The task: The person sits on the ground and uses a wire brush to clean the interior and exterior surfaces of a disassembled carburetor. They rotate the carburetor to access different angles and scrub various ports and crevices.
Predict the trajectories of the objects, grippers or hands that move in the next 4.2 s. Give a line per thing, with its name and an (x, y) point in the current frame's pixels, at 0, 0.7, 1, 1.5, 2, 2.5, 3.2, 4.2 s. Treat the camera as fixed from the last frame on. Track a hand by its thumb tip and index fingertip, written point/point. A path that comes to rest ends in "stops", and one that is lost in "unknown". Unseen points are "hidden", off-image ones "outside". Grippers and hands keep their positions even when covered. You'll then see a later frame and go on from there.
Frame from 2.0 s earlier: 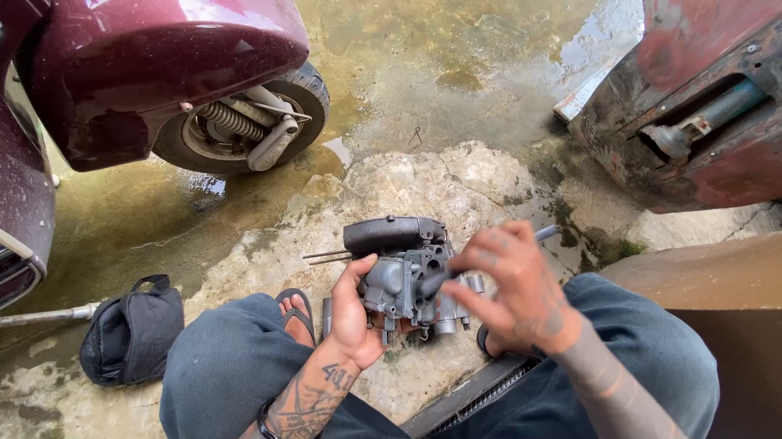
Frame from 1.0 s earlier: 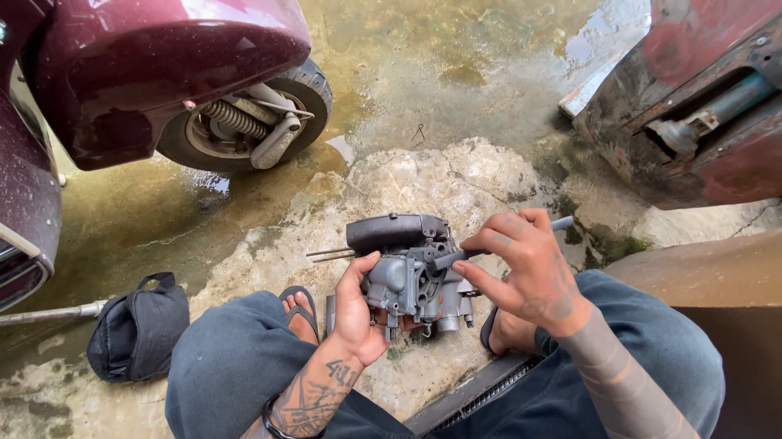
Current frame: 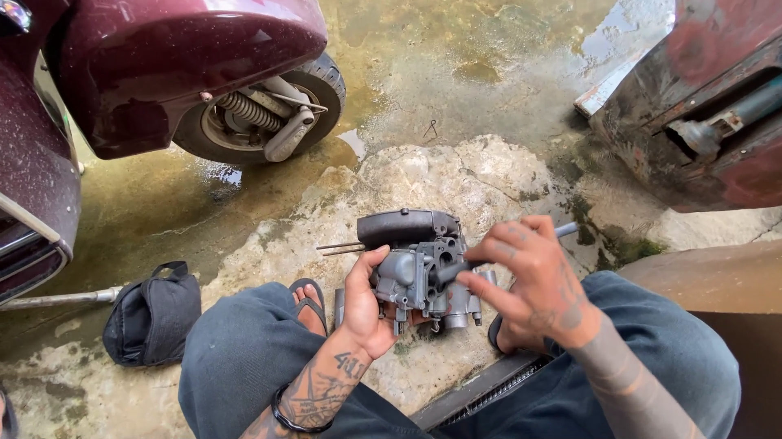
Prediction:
gray metal carburetor: (413, 278) (414, 272) (420, 261) (427, 256) (440, 207) (423, 205) stops
black wire brush: (495, 254) (490, 254) (492, 240) (500, 253) (545, 180) (505, 175) (532, 183) (509, 183)
left hand: (385, 248)/(429, 262) (387, 246)/(426, 255) (389, 235)/(432, 244) (393, 221)/(447, 236) (409, 173)/(459, 189) (393, 180)/(441, 187) stops
right hand: (458, 280)/(467, 263) (449, 279)/(459, 260) (451, 267)/(461, 247) (462, 281)/(458, 264) (509, 196)/(510, 183) (468, 198)/(477, 190) (505, 191)/(502, 190) (486, 195)/(485, 186)

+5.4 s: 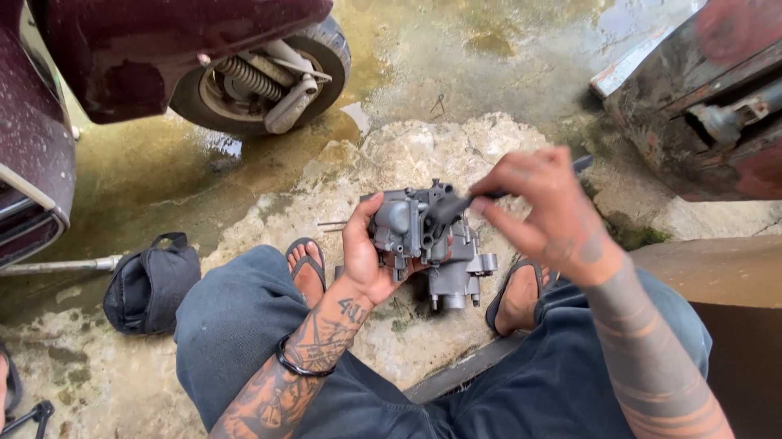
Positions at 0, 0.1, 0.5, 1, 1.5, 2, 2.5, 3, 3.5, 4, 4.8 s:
gray metal carburetor: (409, 224) (413, 222) (417, 223) (418, 225) (416, 228) (419, 230) (420, 228) (418, 229) (421, 230) (425, 232) (421, 227)
black wire brush: (499, 193) (480, 217) (487, 217) (521, 176) (497, 203) (511, 193) (508, 194) (499, 206) (498, 205) (510, 200) (496, 225)
left hand: (381, 194)/(422, 199) (385, 194)/(429, 200) (388, 193)/(425, 199) (389, 193)/(435, 206) (387, 187)/(438, 200) (392, 188)/(442, 204) (392, 191)/(437, 202) (391, 191)/(441, 206) (397, 188)/(443, 204) (400, 193)/(443, 211) (393, 197)/(432, 212)
right hand: (469, 206)/(472, 201) (452, 237)/(449, 228) (454, 237)/(454, 226) (492, 181)/(492, 181) (459, 211)/(461, 208) (479, 199)/(479, 195) (474, 196)/(472, 195) (464, 213)/(462, 213) (464, 211)/(463, 213) (471, 209)/(474, 207) (462, 242)/(465, 237)

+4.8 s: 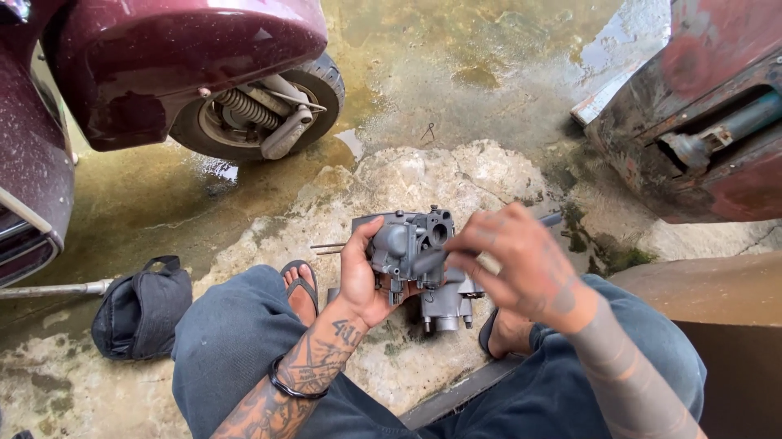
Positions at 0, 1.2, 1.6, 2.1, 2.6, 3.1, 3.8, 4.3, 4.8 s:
black wire brush: (479, 245) (484, 237) (488, 238) (484, 240) (494, 230) (487, 233) (489, 234) (508, 230) (489, 255)
left hand: (382, 219)/(419, 233) (364, 210)/(407, 220) (361, 211)/(404, 218) (363, 212)/(405, 221) (367, 213)/(404, 223) (378, 223)/(404, 224) (386, 224)/(412, 205) (404, 250)/(411, 205) (425, 271)/(413, 212)
right hand: (447, 261)/(450, 256) (452, 249)/(454, 252) (456, 247)/(456, 250) (453, 252)/(454, 253) (467, 242)/(467, 236) (457, 251)/(456, 243) (458, 251)/(460, 245) (472, 234)/(471, 232) (459, 254)/(460, 252)

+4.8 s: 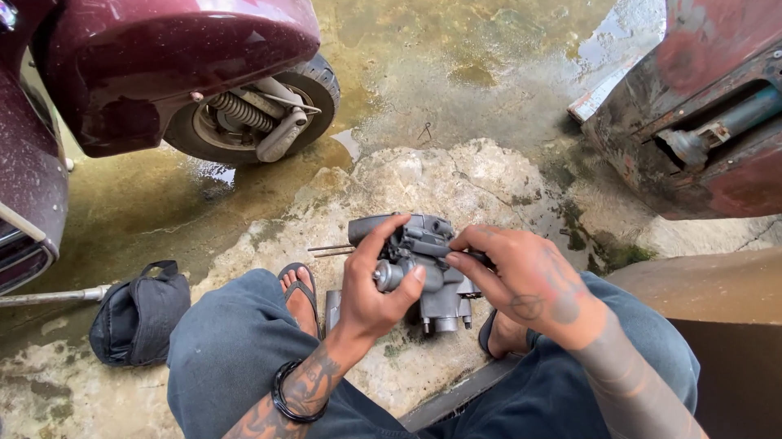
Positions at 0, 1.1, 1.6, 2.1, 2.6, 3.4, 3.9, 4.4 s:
gray metal carburetor: (415, 251) (414, 258) (416, 270) (411, 276) (416, 260) (416, 251) (423, 254) (429, 254)
black wire brush: (484, 259) (517, 266) (474, 236) (465, 247) (475, 259) (475, 265) (482, 266) (489, 274)
left hand: (420, 275)/(407, 216) (421, 280)/(408, 222) (437, 300)/(415, 229) (434, 300)/(419, 233) (436, 310)/(409, 216) (346, 225)/(413, 208) (340, 227)/(414, 196) (375, 286)/(405, 207)
right hand: (454, 258)/(456, 256) (489, 273)/(511, 283) (448, 244)/(460, 242) (438, 250)/(461, 251) (462, 238)/(475, 245) (460, 237)/(483, 247) (471, 243)/(496, 247) (480, 255)/(505, 253)

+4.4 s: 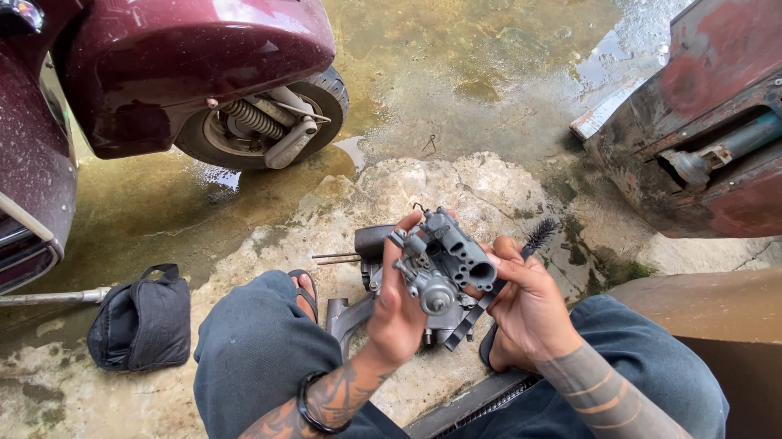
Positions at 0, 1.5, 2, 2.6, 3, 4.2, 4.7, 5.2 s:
gray metal carburetor: (442, 262) (432, 271) (436, 275) (435, 279) (436, 278) (440, 308) (445, 326) (446, 311)
black wire brush: (499, 284) (505, 275) (562, 262) (536, 268) (546, 258) (551, 294) (560, 281) (561, 276)
left hand: (394, 292)/(420, 215) (428, 292)/(421, 233) (437, 313)/(431, 241) (438, 310)/(434, 241) (433, 298)/(433, 241) (431, 340)/(450, 270) (444, 371)/(462, 293) (448, 348)/(459, 276)
right hand: (490, 265)/(515, 264) (472, 281)/(503, 273) (523, 267)/(571, 258) (495, 272)/(542, 265) (503, 261)/(552, 256) (517, 308)/(550, 293) (526, 288)/(561, 280) (533, 279)/(560, 279)

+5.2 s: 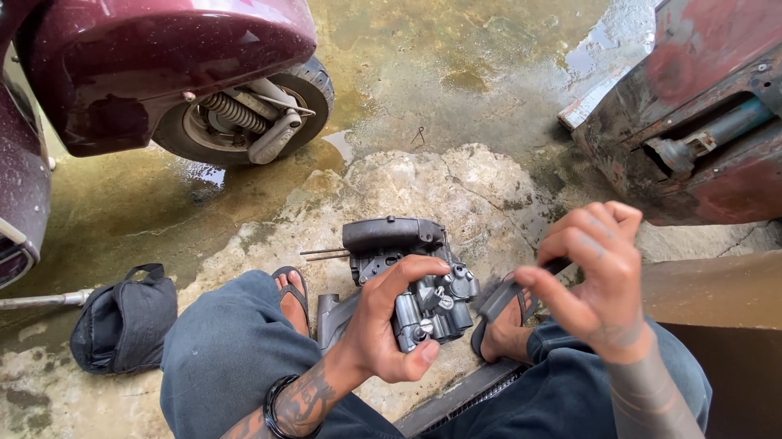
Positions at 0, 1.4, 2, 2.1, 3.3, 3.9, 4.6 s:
black wire brush: (547, 268) (528, 264) (524, 272) (518, 280) (518, 280) (536, 289) (535, 268)
left hand: (434, 345)/(445, 271) (430, 301)/(443, 265) (405, 282)/(435, 278) (416, 286)/(435, 284) (423, 333)/(431, 277) (423, 331)/(432, 277) (426, 333)/(432, 283)
right hand: (519, 273)/(546, 271) (485, 263)/(529, 262) (470, 278)/(526, 275) (456, 288)/(516, 290) (483, 284)/(517, 287) (469, 297)/(519, 291) (537, 244)/(545, 261)

